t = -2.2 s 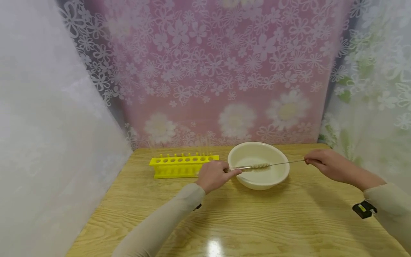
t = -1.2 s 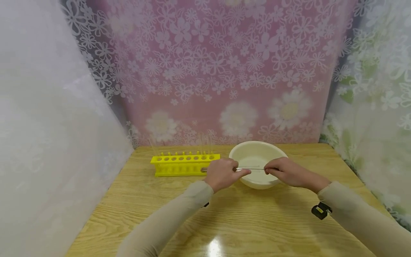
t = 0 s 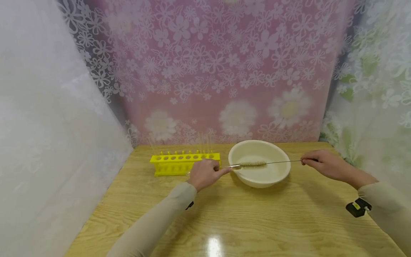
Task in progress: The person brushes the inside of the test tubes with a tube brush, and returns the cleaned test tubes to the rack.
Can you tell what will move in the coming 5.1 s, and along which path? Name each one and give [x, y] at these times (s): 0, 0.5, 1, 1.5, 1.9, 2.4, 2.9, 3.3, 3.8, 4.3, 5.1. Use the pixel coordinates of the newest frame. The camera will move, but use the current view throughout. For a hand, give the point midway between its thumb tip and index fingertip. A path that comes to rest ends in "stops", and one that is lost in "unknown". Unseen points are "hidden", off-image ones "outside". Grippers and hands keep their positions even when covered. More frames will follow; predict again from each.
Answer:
wire tube brush: [270, 163] [255, 164] [234, 167] [238, 169] [246, 168] [265, 164] [253, 166] [233, 167] [235, 169] [267, 163] [291, 159]
clear glass test tube: [215, 169] [224, 167] [228, 168] [229, 169] [227, 170] [216, 170] [222, 169] [226, 169] [227, 171] [216, 168] [218, 165]
left hand: [227, 173] [237, 173] [241, 173] [243, 175] [239, 175] [227, 175] [233, 175] [241, 174] [241, 176] [227, 172] [230, 170]
right hand: [304, 160] [287, 161] [265, 168] [271, 170] [280, 169] [300, 161] [286, 162] [263, 168] [268, 170] [302, 161] [329, 157]

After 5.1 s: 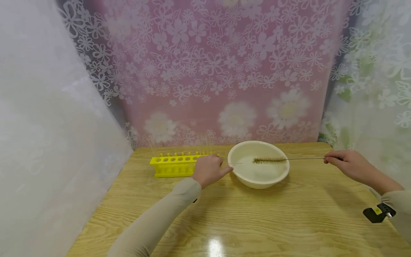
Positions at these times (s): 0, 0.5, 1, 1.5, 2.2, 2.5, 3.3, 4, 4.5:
wire tube brush: [290, 159] [290, 160] [289, 162] [287, 163] [286, 165] [286, 165] [284, 164] stops
clear glass test tube: [217, 166] [217, 163] [221, 160] [222, 158] [218, 162] [209, 160] [187, 149] [163, 146] [161, 143]
left hand: [229, 171] [230, 168] [232, 166] [233, 164] [232, 166] [232, 162] [201, 146] [175, 139] [170, 139]
right hand: [327, 157] [327, 157] [326, 158] [324, 158] [322, 159] [322, 158] [318, 158] stops

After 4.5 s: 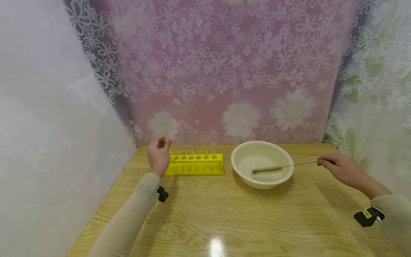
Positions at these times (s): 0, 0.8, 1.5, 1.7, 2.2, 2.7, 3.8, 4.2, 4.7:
left hand: [174, 138] [173, 147] [173, 151] [172, 153] [177, 158] [195, 159] [207, 148] [211, 147] [212, 147]
right hand: [321, 160] [318, 160] [315, 160] [314, 161] [312, 163] [310, 165] [312, 161] [314, 160] [316, 159]

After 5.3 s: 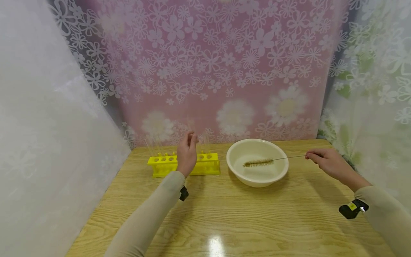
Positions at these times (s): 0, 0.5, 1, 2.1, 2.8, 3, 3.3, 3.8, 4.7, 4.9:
wire tube brush: [275, 159] [275, 159] [275, 157] [275, 155] [275, 156] [275, 156] [274, 157] [268, 160] [239, 166] [235, 165]
clear glass test tube: [193, 138] [198, 143] [209, 156] [211, 167] [216, 167] [217, 167] [215, 167] [221, 168] [226, 169] [226, 169]
left hand: [202, 134] [209, 137] [219, 154] [226, 166] [229, 166] [229, 167] [227, 166] [232, 168] [239, 169] [240, 169]
right hand: [309, 154] [309, 154] [310, 153] [312, 150] [310, 151] [310, 151] [309, 153] [303, 154] [273, 160] [267, 162]

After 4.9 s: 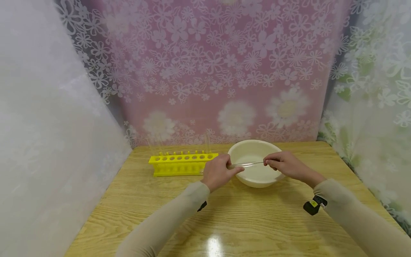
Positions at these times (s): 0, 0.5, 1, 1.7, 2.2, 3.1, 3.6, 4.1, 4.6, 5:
right hand: [268, 162] [262, 164] [265, 165] [275, 169] [269, 165] [273, 171] [270, 168] [270, 172] [270, 170] [270, 168]

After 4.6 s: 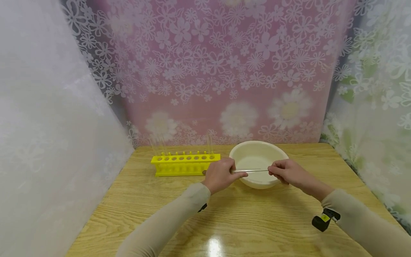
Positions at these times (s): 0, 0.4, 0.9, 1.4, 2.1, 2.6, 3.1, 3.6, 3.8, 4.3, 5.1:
wire tube brush: [238, 171] [238, 170] [237, 170] [236, 173] [239, 172] [252, 170] [267, 168] [273, 166] [272, 164] [254, 168] [240, 170]
clear glass test tube: [231, 171] [230, 171] [231, 170] [231, 173] [231, 173] [221, 172] [223, 171] [220, 171] [221, 171] [225, 171] [233, 172]
left hand: [243, 174] [243, 173] [243, 174] [243, 177] [243, 176] [238, 174] [235, 173] [232, 173] [232, 173] [238, 173] [244, 174]
right hand: [272, 171] [272, 169] [272, 175] [271, 180] [275, 177] [286, 172] [300, 168] [308, 164] [307, 162] [287, 165] [275, 170]

